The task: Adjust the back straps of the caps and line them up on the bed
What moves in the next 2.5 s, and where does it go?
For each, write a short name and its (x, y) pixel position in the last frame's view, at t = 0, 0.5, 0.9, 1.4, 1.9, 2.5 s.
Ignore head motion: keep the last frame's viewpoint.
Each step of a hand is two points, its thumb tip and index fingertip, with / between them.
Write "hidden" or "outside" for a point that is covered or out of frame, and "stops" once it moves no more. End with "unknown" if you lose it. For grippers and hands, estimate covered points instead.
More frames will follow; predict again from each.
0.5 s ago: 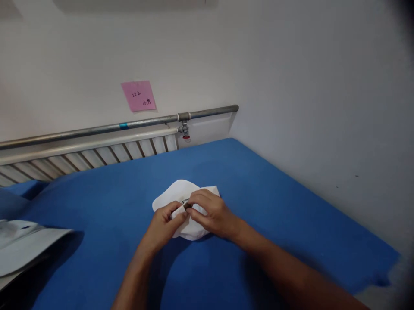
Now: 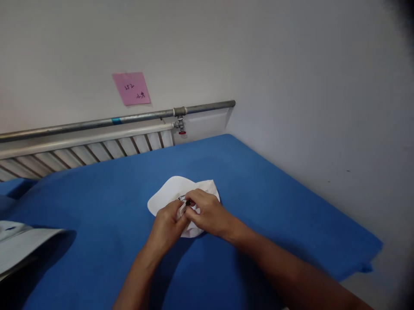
white baseball cap with black CK logo: (184, 204) (185, 207) (186, 208) (188, 208) (185, 193) outside
left hand: (188, 210)/(189, 209) (188, 208)/(190, 209) (186, 207)/(191, 206) (156, 202)/(160, 194) (152, 205)/(156, 200) (16, 224)/(20, 222)
right hand: (191, 207)/(185, 204) (194, 200)/(190, 199) (190, 201)/(186, 201) (212, 172)/(213, 173) (232, 167)/(233, 165) (217, 174)/(218, 173)

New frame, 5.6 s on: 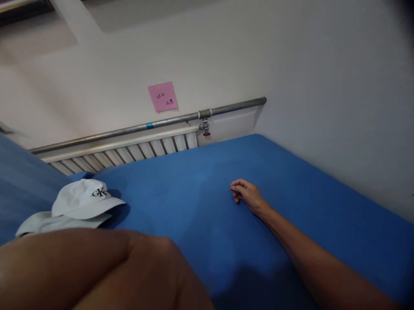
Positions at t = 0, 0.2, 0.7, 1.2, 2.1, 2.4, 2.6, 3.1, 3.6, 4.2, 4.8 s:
white baseball cap with black CK logo: (85, 199) (85, 199) (85, 199) (85, 199) (85, 199) (85, 199) (85, 199) (81, 198) (170, 168) (212, 240) (214, 209)
right hand: (232, 188)/(232, 187) (232, 187)/(232, 187) (232, 175)/(226, 183) (247, 165)/(234, 186) unknown

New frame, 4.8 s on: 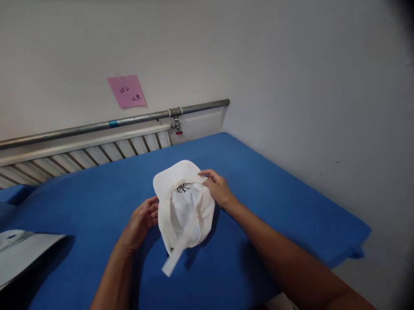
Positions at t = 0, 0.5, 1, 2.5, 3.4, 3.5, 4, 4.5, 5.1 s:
white baseball cap with black CK logo: (184, 207) (171, 216) (183, 202) (179, 214) (184, 216) stops
left hand: (152, 201)/(161, 198) (152, 209)/(148, 201) (146, 216)/(158, 203) (161, 217)/(162, 217) (165, 212)/(164, 217) (165, 212)/(164, 218) (166, 213)/(165, 219) (169, 215)/(167, 220) (171, 217)/(168, 221)
right hand: (204, 182)/(198, 176) (195, 197)/(192, 193) (204, 188)/(202, 184) (188, 198)/(188, 198) (178, 211)/(178, 215) (177, 211)/(178, 215) (177, 214)/(179, 217) (176, 216)/(176, 218) (179, 217)/(178, 212)

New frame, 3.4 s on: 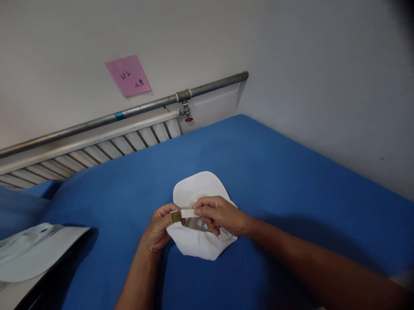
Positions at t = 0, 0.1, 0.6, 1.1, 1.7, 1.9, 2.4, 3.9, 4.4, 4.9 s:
white baseball cap with black CK logo: (201, 217) (201, 217) (201, 218) (202, 219) (203, 220) (204, 221) (204, 222) (202, 223) (202, 223) (200, 227)
left hand: (180, 212)/(179, 217) (180, 212)/(179, 217) (180, 214)/(180, 218) (184, 215)/(183, 219) (186, 218)/(184, 221) (185, 228)/(184, 226) (193, 228)/(190, 227) (192, 226)/(192, 235) (186, 227)/(184, 237) (175, 227)/(174, 234)
right hand: (194, 211)/(195, 216) (193, 211)/(195, 215) (193, 214)/(195, 217) (193, 217)/(192, 219) (196, 219)/(194, 213) (201, 225)/(196, 216) (194, 227)/(191, 221) (194, 223)/(207, 229) (196, 222)/(200, 229) (216, 217)/(211, 209)

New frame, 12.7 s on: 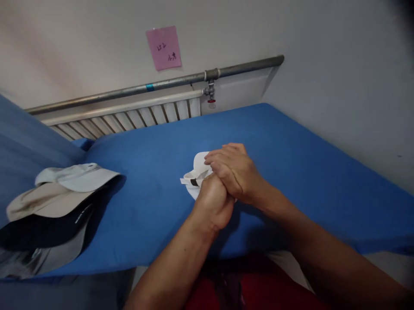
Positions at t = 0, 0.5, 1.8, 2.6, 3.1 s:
right hand: (215, 162)/(206, 170) (249, 129)/(240, 134) (271, 139)/(268, 134) (255, 217)/(239, 194) (245, 190)/(234, 177)

